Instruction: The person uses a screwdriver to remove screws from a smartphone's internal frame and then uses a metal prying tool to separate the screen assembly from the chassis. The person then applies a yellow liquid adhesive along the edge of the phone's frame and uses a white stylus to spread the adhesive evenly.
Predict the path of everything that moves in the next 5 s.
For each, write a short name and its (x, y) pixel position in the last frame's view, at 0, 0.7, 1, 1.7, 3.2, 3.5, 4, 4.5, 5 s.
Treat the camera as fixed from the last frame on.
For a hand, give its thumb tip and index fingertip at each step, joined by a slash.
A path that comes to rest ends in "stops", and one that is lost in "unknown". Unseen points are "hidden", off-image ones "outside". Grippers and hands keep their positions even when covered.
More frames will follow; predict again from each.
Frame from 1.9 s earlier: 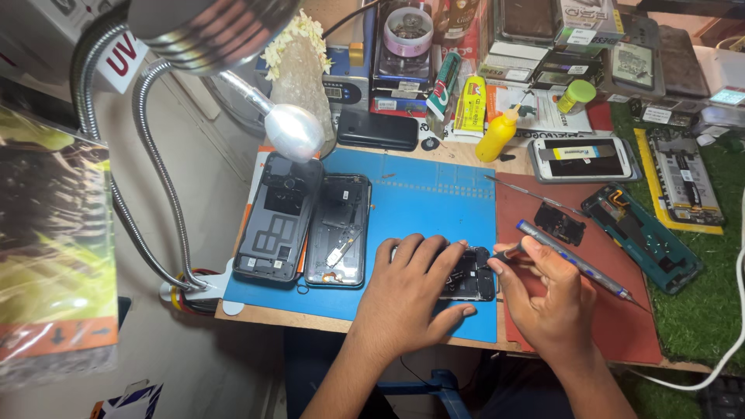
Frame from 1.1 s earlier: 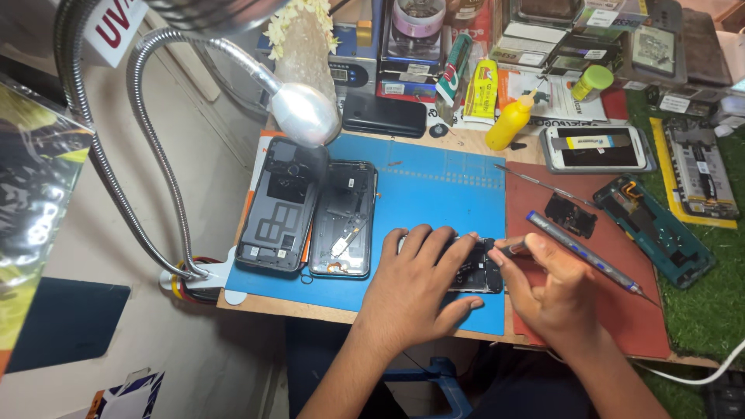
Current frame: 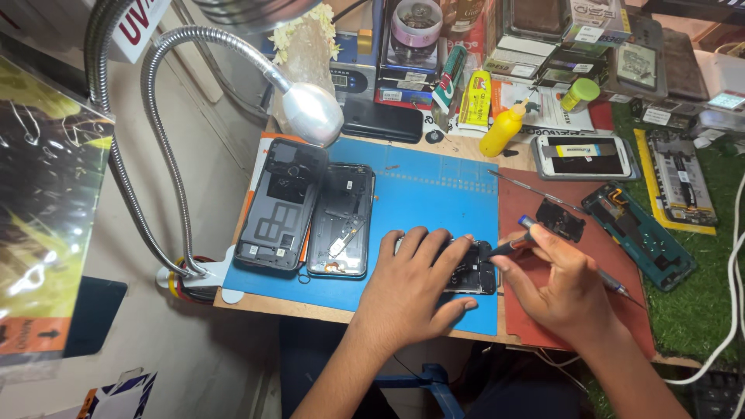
small black and red screwdriver: (512, 246) (505, 247) (508, 249) (516, 245) (520, 244) (522, 248) (520, 254) (530, 254) (526, 251)
right hand: (503, 266)/(523, 231) (503, 265)/(527, 233) (508, 258)/(528, 232) (496, 254)/(537, 228) (501, 257)/(541, 227) (503, 257)/(546, 231) (494, 262)/(546, 243) (504, 263)/(559, 240) (503, 261)/(556, 233)

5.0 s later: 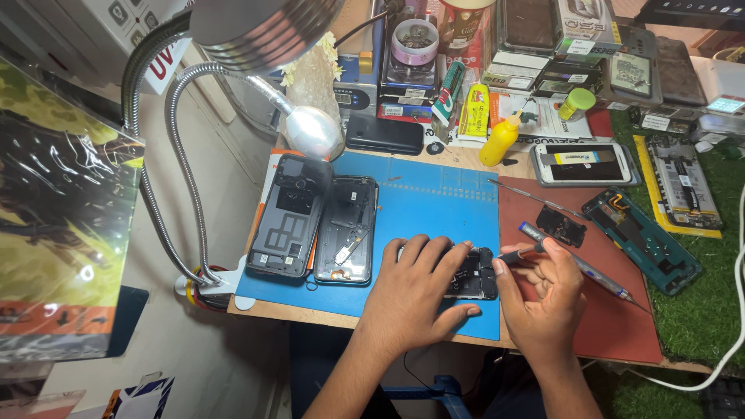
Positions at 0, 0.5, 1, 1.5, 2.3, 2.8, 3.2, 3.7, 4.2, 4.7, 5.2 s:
small black and red screwdriver: (519, 254) (516, 254) (532, 255) (522, 253) (518, 255) (525, 258) (526, 257) (480, 264) (557, 233) (672, 227) (722, 206)
right hand: (499, 265)/(546, 236) (493, 266)/(537, 237) (509, 270)/(571, 235) (499, 269)/(552, 233) (498, 266)/(539, 242) (512, 270)/(560, 241) (501, 265)/(510, 256) (486, 276)/(495, 273) (544, 243)/(557, 248) (654, 237)/(662, 251) (702, 206)/(685, 215)

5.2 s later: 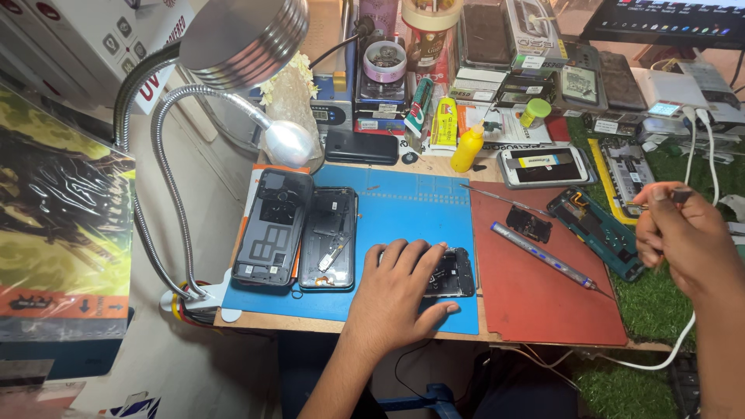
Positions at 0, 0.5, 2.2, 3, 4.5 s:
small black and red screwdriver: (673, 197) (463, 245) hidden hidden hidden
right hand: (656, 198)/(642, 207) (478, 267)/(476, 255) unknown

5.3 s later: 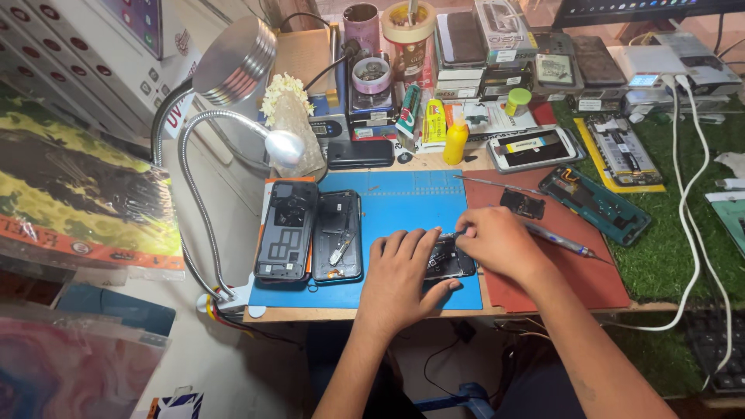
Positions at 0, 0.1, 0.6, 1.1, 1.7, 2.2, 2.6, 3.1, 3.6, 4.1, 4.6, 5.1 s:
flat metal prying tool: (503, 185) (503, 185) (503, 185) (503, 185) (503, 185) (503, 185) (503, 185) (503, 185) (503, 185) (498, 185) (496, 190) (604, 188)
left hand: (459, 287)/(434, 229) (459, 287)/(434, 229) (459, 291)/(434, 233) (458, 290)/(433, 233) (455, 290)/(431, 232) (454, 285)/(431, 229) (452, 286)/(431, 230) (448, 285)/(432, 230) (443, 286)/(433, 231) (451, 282)/(432, 228) stops
right hand: (463, 239)/(462, 228) (456, 241)/(461, 231) (451, 240)/(458, 219) (449, 237)/(456, 219) (453, 237)/(459, 227) (464, 262)/(465, 245) (452, 266)/(463, 242) (452, 263)/(463, 242) (453, 260)/(455, 238) (503, 199)/(502, 191) (506, 187)/(504, 186) (585, 192)/(573, 187)

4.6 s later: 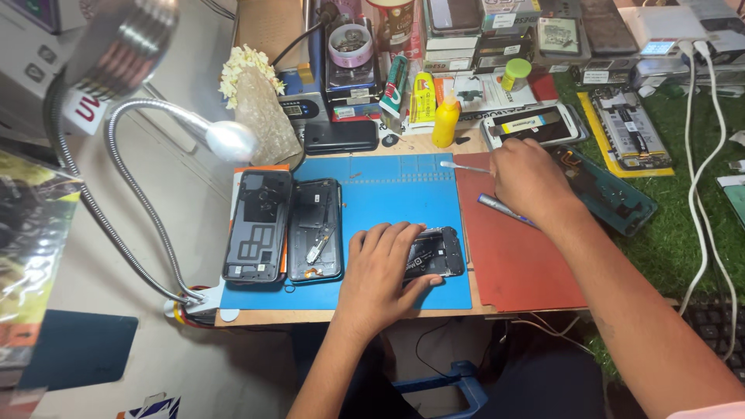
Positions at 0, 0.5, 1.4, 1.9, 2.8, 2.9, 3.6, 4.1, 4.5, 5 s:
flat metal prying tool: (491, 172) (606, 171) (523, 234) (510, 237) (522, 230) (522, 230) (522, 225) (483, 244) (470, 239) (471, 242)
right hand: (501, 170)/(500, 170) (589, 184)/(575, 178) (496, 239)/(503, 234) (485, 243)/(487, 236) (504, 233)/(506, 230) (504, 232)/(506, 230) (506, 227)/(508, 226) (461, 261)/(493, 264) (445, 272)/(475, 258) (449, 268)/(474, 260)

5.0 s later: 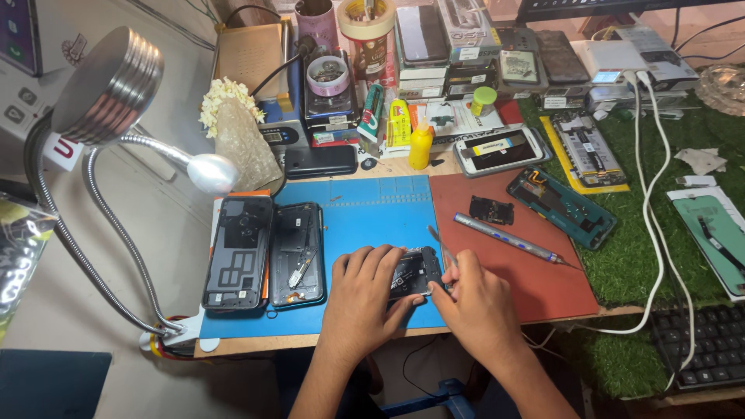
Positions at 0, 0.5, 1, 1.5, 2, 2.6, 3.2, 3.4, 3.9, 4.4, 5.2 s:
flat metal prying tool: (452, 258) (506, 232) (497, 244) (498, 248) (496, 252) (491, 251) (477, 275) (463, 279) (459, 275) (473, 273) (717, 238)
small black phone speaker cover: (432, 268) (432, 268) (432, 268) (432, 268) (432, 268) (428, 270) (425, 269) (425, 269) (426, 270) (425, 268) (640, 194)
left hand: (421, 301)/(398, 248) (422, 299)/(397, 249) (424, 298)/(397, 248) (424, 297)/(397, 247) (424, 299)/(399, 248) (420, 296)/(419, 250) (420, 297)/(402, 247) stops
right hand: (432, 285)/(455, 276) (503, 235)/(483, 238) (488, 243)/(476, 244) (484, 248)/(474, 251) (479, 251)/(472, 254) (479, 253)/(467, 256) (450, 283)/(455, 270) (417, 296)/(442, 279) (422, 285)/(441, 278) (434, 282)/(459, 282) (660, 214)/(683, 218)

